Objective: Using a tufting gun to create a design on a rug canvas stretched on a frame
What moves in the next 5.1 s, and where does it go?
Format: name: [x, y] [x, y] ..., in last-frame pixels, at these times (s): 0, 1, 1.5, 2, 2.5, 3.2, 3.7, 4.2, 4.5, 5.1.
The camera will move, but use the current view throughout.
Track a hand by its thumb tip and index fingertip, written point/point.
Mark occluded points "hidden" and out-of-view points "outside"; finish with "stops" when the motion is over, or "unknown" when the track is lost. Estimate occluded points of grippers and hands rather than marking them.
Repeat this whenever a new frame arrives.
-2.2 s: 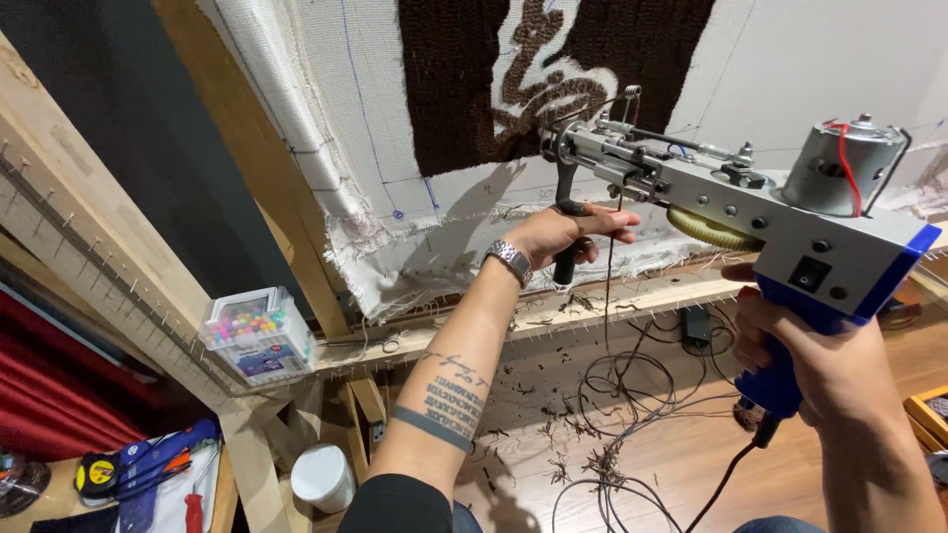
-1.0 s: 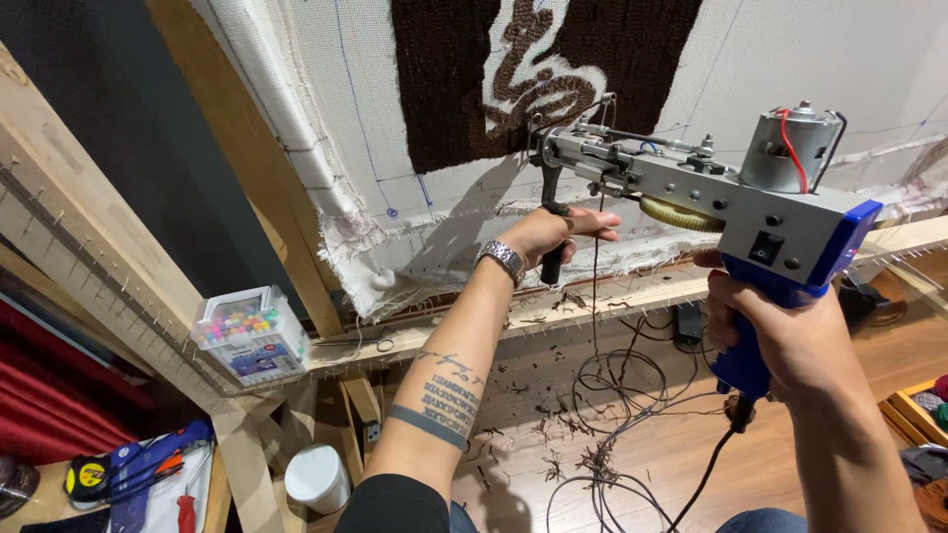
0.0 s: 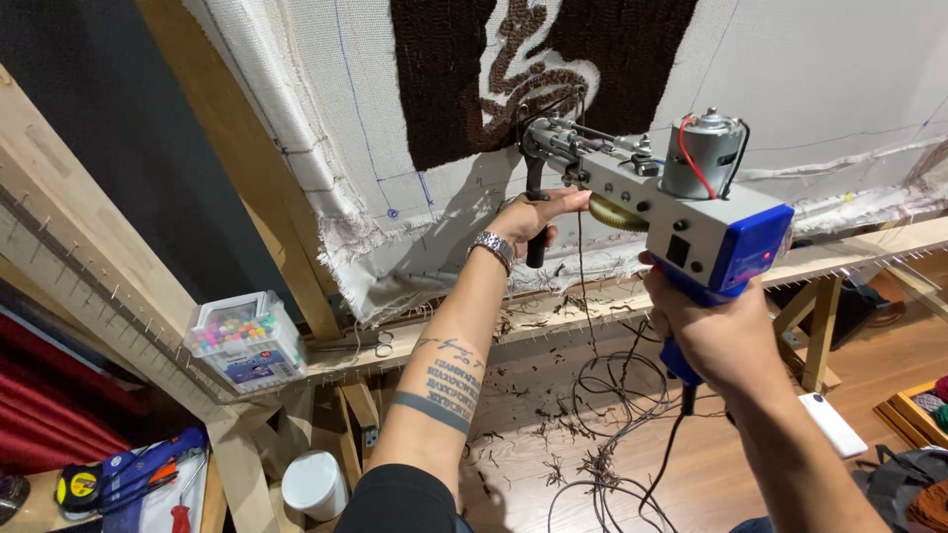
grey and blue tufting gun: [652, 195] [650, 187] [724, 208] [762, 222] [731, 205] [663, 189] [665, 185] [667, 182] [709, 193] [786, 216]
brown yarn strand: [581, 259] [581, 227] [613, 261] [622, 277] [598, 275] [605, 256] [602, 244] [598, 234] [622, 250] [642, 277]
left hand: [587, 199]/[586, 196] [574, 181]/[577, 181] [612, 212]/[627, 208] [633, 242]/[636, 243] [614, 251]/[606, 252] [599, 205]/[603, 196] [599, 190]/[593, 188] [592, 182]/[593, 175] [607, 209]/[622, 198] [650, 238]/[647, 243]
right hand: [650, 276]/[655, 265] [639, 256]/[646, 249] [718, 290]/[711, 265] [758, 312]/[745, 285] [727, 288]/[710, 268] [671, 264]/[683, 260] [657, 261]/[658, 256] [661, 254]/[657, 251] [705, 269]/[691, 251] [786, 303]/[759, 275]

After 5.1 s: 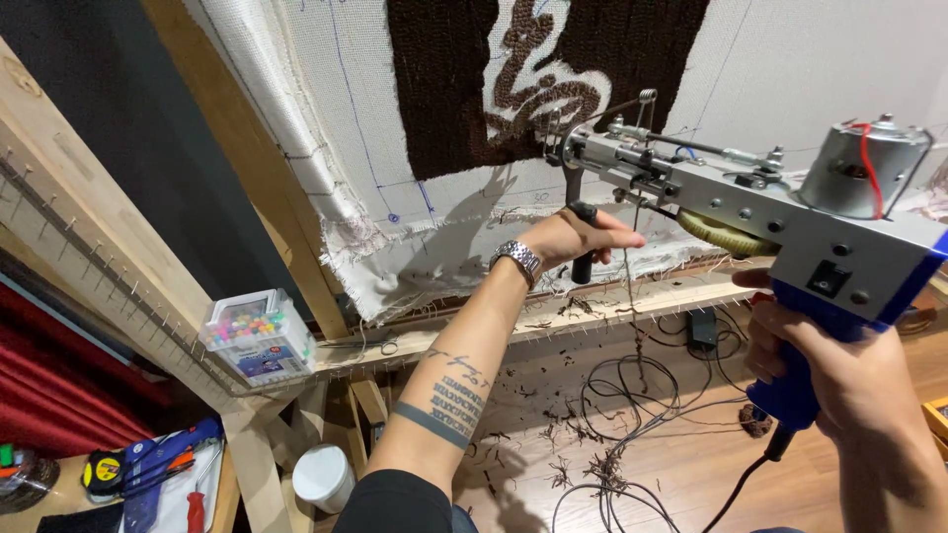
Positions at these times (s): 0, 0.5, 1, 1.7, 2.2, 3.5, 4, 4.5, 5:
grey and blue tufting gun: [767, 222] [728, 205] [678, 193] [660, 182] [711, 199] [674, 284] [579, 282] [545, 274] [598, 299]
brown yarn strand: [630, 281] [611, 287] [618, 265] [615, 249] [623, 262] [601, 352] [723, 435] [767, 471] [737, 426]
left hand: [637, 242]/[635, 247] [618, 251]/[615, 249] [609, 211]/[613, 204] [594, 191]/[599, 186] [619, 213]/[632, 200] [582, 288]/[593, 293] [505, 281]/[496, 286] [490, 283]/[486, 283] [524, 290]/[520, 302]
right hand: [760, 310]/[736, 282] [725, 292]/[707, 271] [679, 272]/[684, 263] [650, 257]/[650, 254] [705, 283]/[698, 261] [678, 336]/[649, 309] [765, 480]/[777, 488] [833, 475]/[831, 484] [770, 414]/[762, 418]

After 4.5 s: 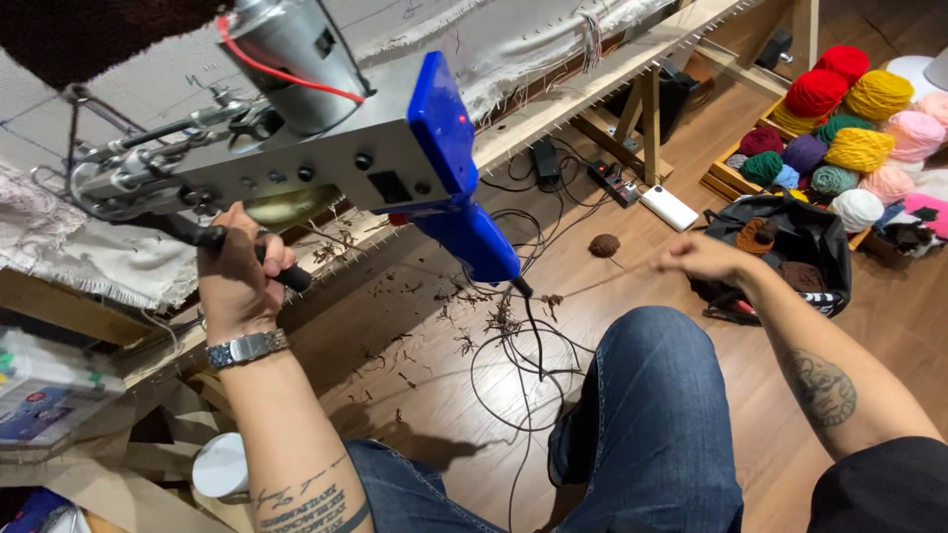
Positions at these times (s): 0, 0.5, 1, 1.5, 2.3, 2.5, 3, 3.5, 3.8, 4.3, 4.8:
grey and blue tufting gun: [318, 170] [390, 179] [396, 184] [384, 217] [414, 331] [413, 332] [420, 336] [441, 347] [439, 354] [396, 373] [325, 385]
brown yarn strand: [607, 277] [572, 252] [572, 297] [555, 255] [465, 198] [458, 198] [465, 210] [461, 223] [500, 215] [618, 192] [667, 248]
left hand: [247, 210]/[244, 212] [294, 202]/[294, 219] [312, 204]/[305, 219] [318, 239]/[317, 229] [433, 221]/[446, 231] [434, 226]/[445, 235] [444, 225]/[457, 236] [455, 235]/[466, 248] [444, 241]/[457, 253] [432, 239]/[445, 253] [381, 238]/[399, 241]
right hand: [653, 258]/[654, 265] [595, 230]/[590, 236] [584, 289]/[585, 295] [564, 248]/[560, 254] [475, 171]/[476, 186] [470, 170]/[470, 188] [484, 170]/[477, 183] [487, 167]/[485, 184] [531, 157]/[536, 177] [634, 160]/[640, 177] [723, 229]/[731, 249]

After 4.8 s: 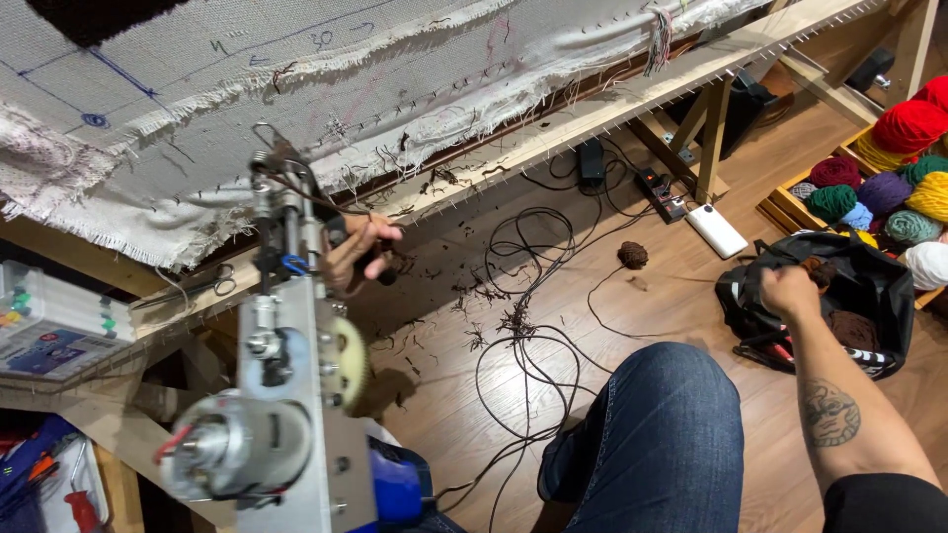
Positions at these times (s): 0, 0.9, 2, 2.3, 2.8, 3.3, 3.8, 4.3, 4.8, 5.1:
grey and blue tufting gun: [293, 378] [280, 357] [446, 226] [494, 160] [531, 147] [550, 170] [566, 206] [583, 221] [536, 260] [501, 263]
brown yarn strand: [696, 278] [402, 252] [392, 316] [369, 270] [359, 284] [387, 284] [370, 146] [306, 102] [461, 150] [486, 186]
left hand: [376, 232]/[394, 238] [358, 219]/[375, 230] [353, 214]/[354, 211] [340, 186]/[345, 199] [349, 201]/[356, 202] [376, 225]/[380, 209] [407, 240]/[408, 253] [420, 232]/[430, 225] [421, 256]/[421, 255] [419, 274]/[419, 262]
right hand: [763, 268]/[768, 292] [439, 241]/[433, 257] [593, 401]/[521, 291] [487, 295]/[483, 261] [502, 223]/[510, 223] [543, 129]/[570, 74] [372, 148]/[376, 148] [236, 68]/[258, 93] [461, 106]/[472, 156] [492, 168]/[485, 185]

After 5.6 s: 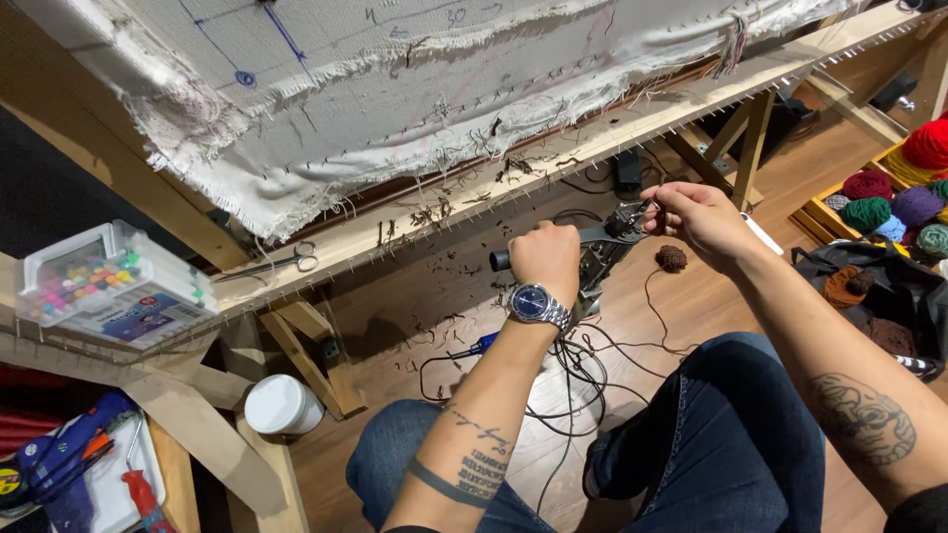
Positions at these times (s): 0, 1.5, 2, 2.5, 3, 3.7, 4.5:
grey and blue tufting gun: [592, 266] [554, 348] [563, 353] stops
brown yarn strand: [652, 207] [615, 289] [617, 266] [678, 228] [752, 191] [806, 158] [663, 259]
thin wire needle threader: hidden hidden hidden hidden hidden outside [624, 281]
left hand: [555, 253]/[558, 254] [548, 337]/[546, 336] [564, 344]/[557, 341] [624, 277]/[615, 258] outside outside [627, 282]/[629, 277]
right hand: [655, 191]/[643, 195] [613, 267]/[612, 277] [620, 246]/[617, 256] [694, 177]/[684, 183] [776, 146]/[760, 144] [815, 135]/[793, 140] [674, 255]/[667, 259]

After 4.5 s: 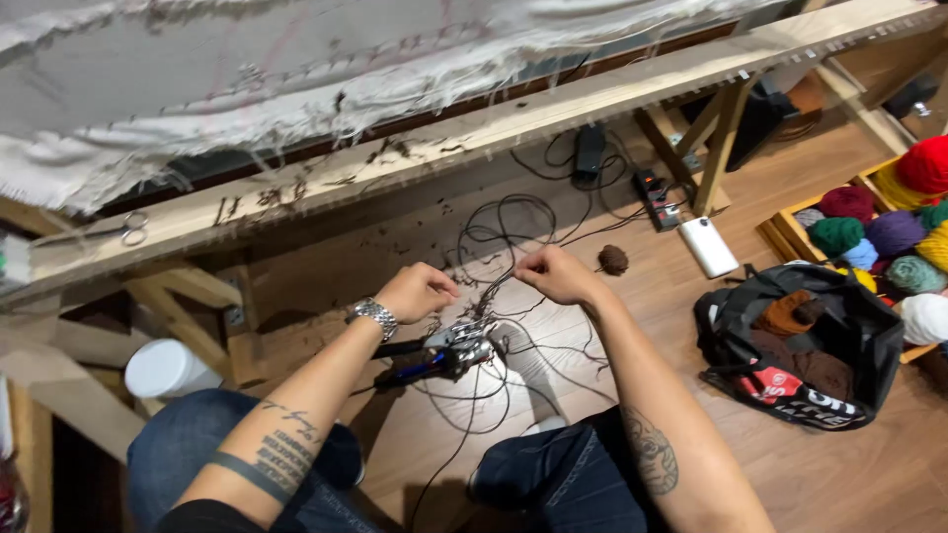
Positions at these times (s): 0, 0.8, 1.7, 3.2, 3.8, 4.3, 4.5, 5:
brown yarn strand: [507, 277] [475, 327] [470, 331] [494, 323] stops
thin wire needle threader: [452, 298] [437, 333] [447, 331] [487, 319] stops
left hand: [453, 299]/[461, 293] [430, 342]/[438, 334] [439, 335]/[447, 332] [485, 326]/[488, 325] [487, 325]/[489, 326] [495, 328]/[492, 330] [491, 320]/[490, 328] [487, 318]/[481, 322]
right hand: [517, 274]/[513, 277] [477, 331]/[473, 330] [471, 337]/[466, 330] [499, 331]/[491, 322] [500, 330]/[490, 320] [505, 327]/[495, 322] [502, 327]/[493, 321] [497, 325]/[487, 321]

